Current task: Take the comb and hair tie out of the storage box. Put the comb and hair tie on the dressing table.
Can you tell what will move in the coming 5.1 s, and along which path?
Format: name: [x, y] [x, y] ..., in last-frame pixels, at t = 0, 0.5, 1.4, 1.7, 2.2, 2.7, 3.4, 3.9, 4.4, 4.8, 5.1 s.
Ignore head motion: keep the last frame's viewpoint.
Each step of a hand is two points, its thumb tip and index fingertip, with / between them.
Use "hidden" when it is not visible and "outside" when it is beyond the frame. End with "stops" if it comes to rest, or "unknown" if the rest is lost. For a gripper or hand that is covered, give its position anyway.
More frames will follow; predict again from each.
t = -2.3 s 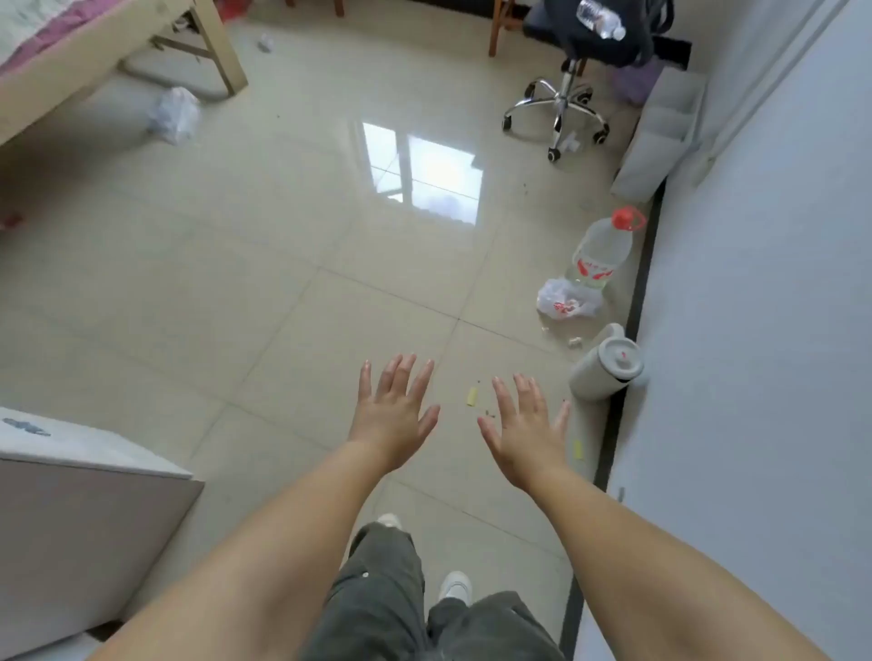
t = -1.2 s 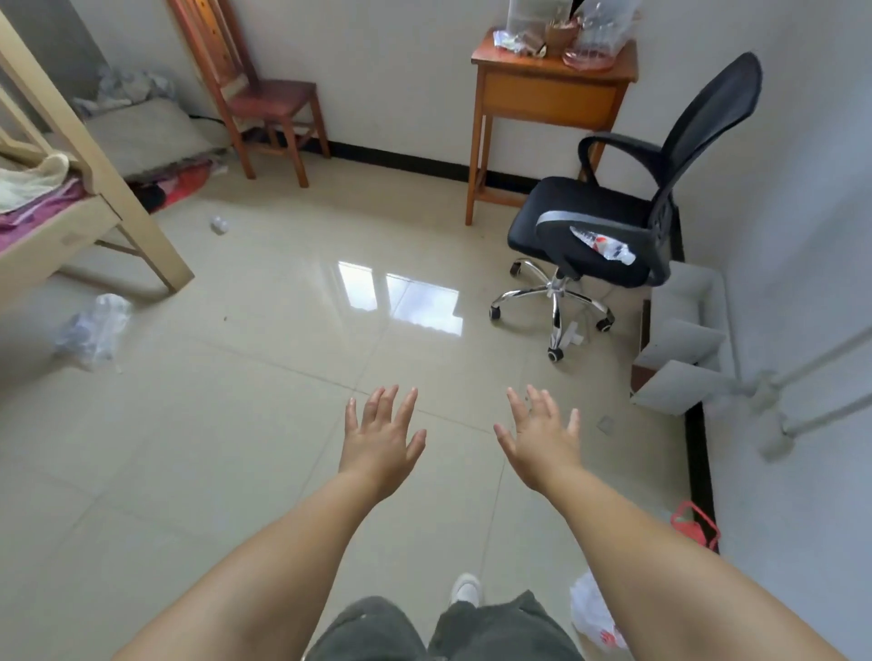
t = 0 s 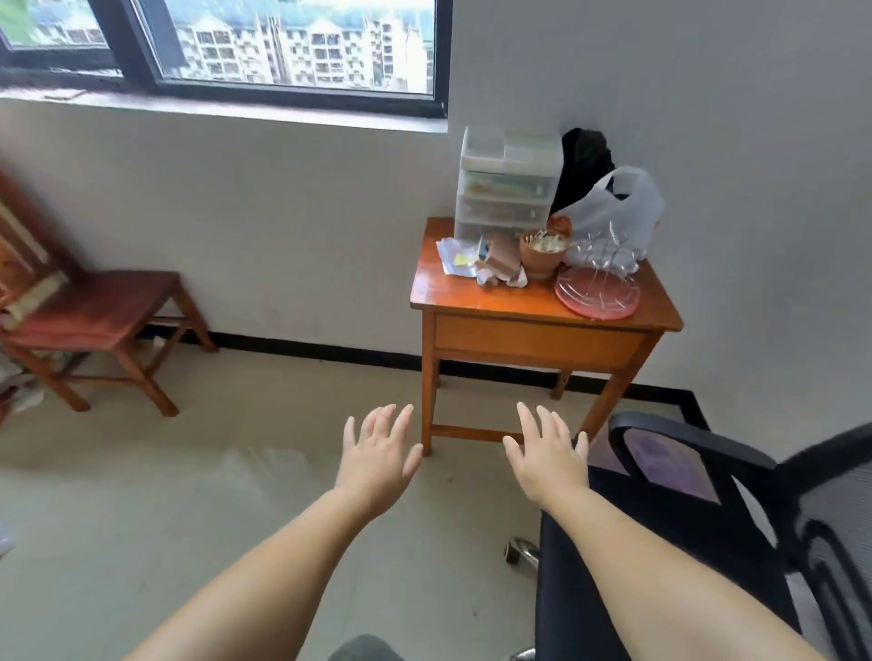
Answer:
pair of teal combs: hidden hidden [494, 155] [494, 155] [496, 178] [501, 188] [491, 170] [351, 206] [35, 548] hidden hidden
beige scrunchie hair tie: hidden hidden [476, 173] [476, 173] [481, 190] [486, 206] [450, 178] [309, 248] outside hidden hidden
translucent plastic drawer: [507, 187] [507, 187] [513, 208] [508, 224] [508, 224] [508, 224] [508, 224] [508, 224] hidden hidden hidden
left hand: [416, 440]/[404, 402] [443, 230]/[445, 208] [471, 164]/[472, 168] [476, 179]/[475, 161] [476, 205]/[478, 204] [476, 219]/[479, 216] [450, 194]/[453, 195] [302, 259]/[305, 255] outside unknown
right hand: [510, 435]/[523, 401] [492, 247]/[494, 249] [513, 224]/[511, 212] [517, 233]/[512, 222] [509, 221]/[516, 198] [517, 217]/[520, 213] [506, 213]/[506, 213] [361, 241]/[365, 242] [103, 555]/[110, 555] outside unknown

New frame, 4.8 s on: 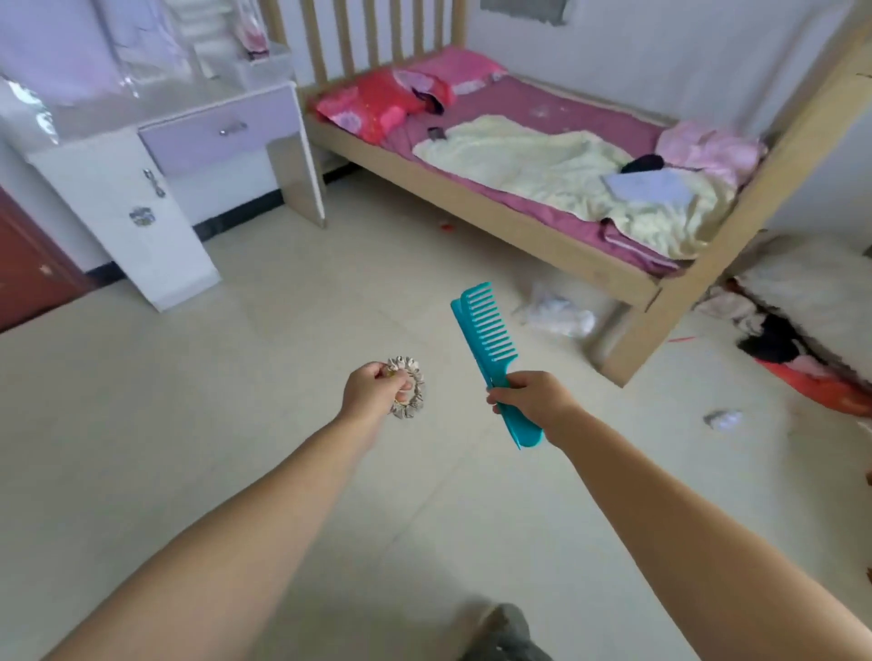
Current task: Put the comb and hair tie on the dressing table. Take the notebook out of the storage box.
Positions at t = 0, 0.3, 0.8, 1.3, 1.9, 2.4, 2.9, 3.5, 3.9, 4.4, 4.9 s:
pair of teal combs: [495, 363] [404, 254] [285, 162] [255, 104] [217, 76] [196, 81] [210, 84] [211, 90] [211, 90] hidden hidden
beige scrunchie hair tie: [405, 386] [341, 281] [246, 190] [219, 120] [190, 86] [186, 95] [187, 99] [187, 99] [187, 99] hidden hidden
left hand: [404, 373]/[404, 377] [337, 276]/[339, 276] [242, 186]/[246, 187] [216, 119]/[215, 117] [187, 87]/[186, 83] [184, 95]/[182, 93] [173, 109]/[165, 107] [190, 94]/[193, 84] [250, 109]/[265, 106] [255, 207]/[276, 210] [353, 321]/[377, 333]
right hand: [492, 397]/[490, 398] [407, 283]/[406, 281] [293, 182]/[295, 185] [260, 120]/[262, 124] [222, 89]/[224, 91] [204, 98]/[204, 92] [218, 95]/[222, 96] [236, 91]/[244, 94] [263, 130]/[279, 135] [223, 235]/[238, 249] [287, 374]/[296, 400]

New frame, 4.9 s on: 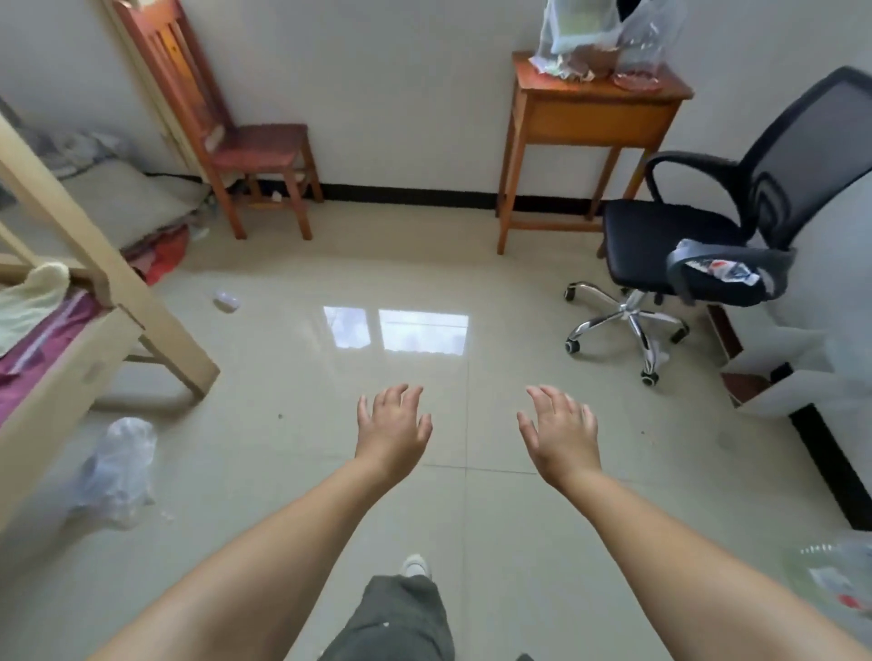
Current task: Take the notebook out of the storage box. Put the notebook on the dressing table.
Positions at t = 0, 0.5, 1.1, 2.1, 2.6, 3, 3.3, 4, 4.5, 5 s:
green notebook with bunny stickers: [583, 19] [583, 19] [583, 19] [571, 38] [610, 7] [587, 25] [583, 24] [477, 55] [489, 145] [485, 312]
translucent plastic drawer: [583, 25] [583, 25] [583, 25] [583, 6] outside outside outside hidden hidden hidden
left hand: [423, 411]/[416, 385] [512, 208]/[509, 201] [541, 78]/[539, 74] [555, 50]/[555, 46] [558, 19]/[556, 20] [549, 12]/outside [548, 8]/outside [478, 67]/[482, 58] [498, 149]/[494, 146] [521, 335]/[519, 335]
right hand: [522, 414]/[529, 391] [575, 222]/[584, 214] [583, 83]/[588, 81] [588, 26]/[594, 37] outside [599, 7]/[600, 12] [596, 5]/[595, 10] [499, 49]/[494, 49] [477, 118]/[482, 117] [442, 289]/[449, 288]

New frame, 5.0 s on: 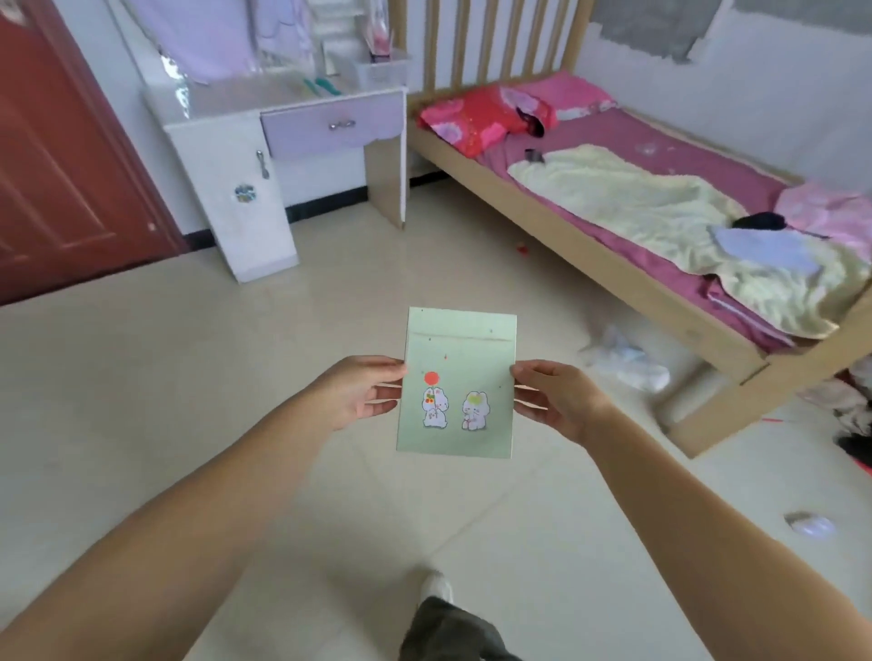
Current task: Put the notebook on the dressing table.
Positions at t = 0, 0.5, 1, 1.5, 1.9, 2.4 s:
green notebook with bunny stickers: [458, 382] [268, 180] [263, 95] [254, 62] [257, 65] [259, 70]
left hand: [410, 371]/[412, 371] [242, 200]/[243, 196] [245, 112]/[245, 110] [241, 82]/[242, 84] [249, 89]/[248, 94] [256, 101]/[246, 95]
right hand: [512, 372]/[506, 374] [309, 182]/[306, 183] [293, 102]/[292, 105] [279, 77]/[278, 80] [275, 83]/[281, 88] [281, 99]/[288, 102]

